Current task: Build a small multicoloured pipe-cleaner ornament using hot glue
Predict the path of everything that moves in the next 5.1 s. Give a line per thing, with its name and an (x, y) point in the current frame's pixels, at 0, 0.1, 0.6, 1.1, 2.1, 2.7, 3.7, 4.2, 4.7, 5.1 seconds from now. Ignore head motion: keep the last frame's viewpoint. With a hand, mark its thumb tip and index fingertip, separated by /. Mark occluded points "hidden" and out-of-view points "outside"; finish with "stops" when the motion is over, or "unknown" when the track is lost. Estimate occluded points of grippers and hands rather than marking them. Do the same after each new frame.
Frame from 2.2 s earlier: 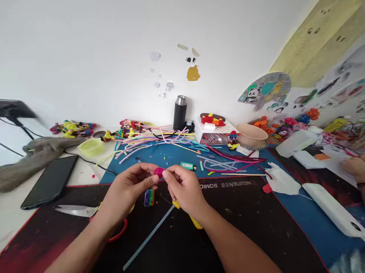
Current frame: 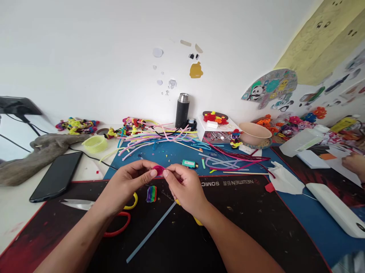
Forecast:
left hand: (161, 170)/(160, 171) (161, 171)/(159, 174) (161, 168)/(157, 171) (160, 169)/(155, 172) (162, 170)/(157, 172) (161, 168)/(161, 170) (161, 168)/(154, 176) (163, 170)/(155, 175) (122, 148)/(114, 160) (145, 158)/(142, 161)

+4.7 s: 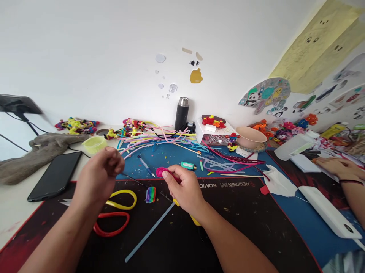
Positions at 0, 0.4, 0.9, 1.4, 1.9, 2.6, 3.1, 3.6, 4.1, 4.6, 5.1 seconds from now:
magenta pipe-cleaner coil: (160, 172) (159, 173) (158, 174) (158, 175) (158, 173) (158, 173) (159, 172) (153, 165) (160, 166) (160, 167) (163, 164)
left hand: (124, 149)/(115, 161) (146, 159)/(143, 162) (159, 175)/(158, 174) (163, 177)/(160, 172) (161, 172)/(159, 172) (163, 172)/(160, 172) (165, 171)/(160, 169) (157, 164)/(152, 159) (164, 167)/(157, 162) (167, 168)/(160, 167) unknown
right hand: (163, 171)/(163, 179) (161, 172)/(162, 180) (160, 175)/(160, 183) (159, 176)/(158, 182) (159, 175)/(161, 187) (163, 171)/(168, 192) (160, 168)/(169, 187) (153, 161)/(163, 178) (160, 163)/(168, 178) (162, 166)/(165, 178) (164, 163)/(166, 174)

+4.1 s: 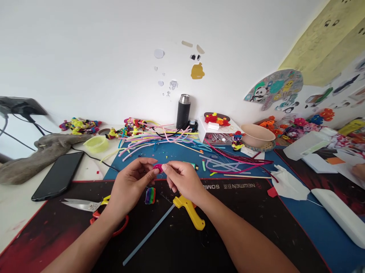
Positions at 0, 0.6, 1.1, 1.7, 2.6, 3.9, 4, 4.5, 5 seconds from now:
magenta pipe-cleaner coil: (159, 168) (158, 168) (162, 165) (161, 164) (165, 161) (149, 181) (149, 184) (156, 181) (156, 181)
rainbow pipe-cleaner piece: (150, 196) (150, 196) (150, 196) (149, 177) (143, 159) (132, 153) (131, 154) (134, 155) (137, 158)
right hand: (159, 164)/(167, 180) (160, 167)/(164, 179) (163, 164)/(166, 175) (164, 164)/(165, 173) (166, 160)/(168, 171) (151, 180)/(157, 186) (151, 183)/(160, 190) (162, 174)/(166, 172) (177, 207)/(183, 199)

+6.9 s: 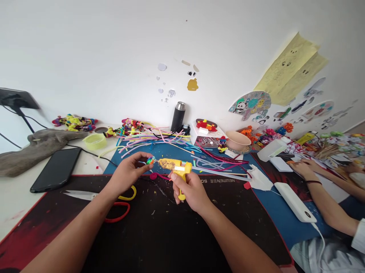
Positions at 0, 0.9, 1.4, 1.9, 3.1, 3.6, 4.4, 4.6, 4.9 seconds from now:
rainbow pipe-cleaner piece: (150, 162) (143, 154) stops
yellow hot glue gun: (177, 167) (170, 156) (171, 158) stops
left hand: (157, 164)/(153, 158) (148, 157)/(144, 153) (151, 158)/(147, 153) (149, 158)/(146, 153) (148, 157)/(146, 152) (148, 158)/(146, 153) (149, 158)/(146, 153) (148, 156)/(144, 152) (148, 156)/(143, 151)
right hand: (171, 172)/(171, 182) (163, 157)/(163, 170) (162, 162)/(167, 177) (162, 163)/(168, 179) (162, 163)/(169, 178) (162, 163)/(167, 176) (163, 163)/(169, 177) (162, 164)/(168, 178) (161, 164)/(165, 177)

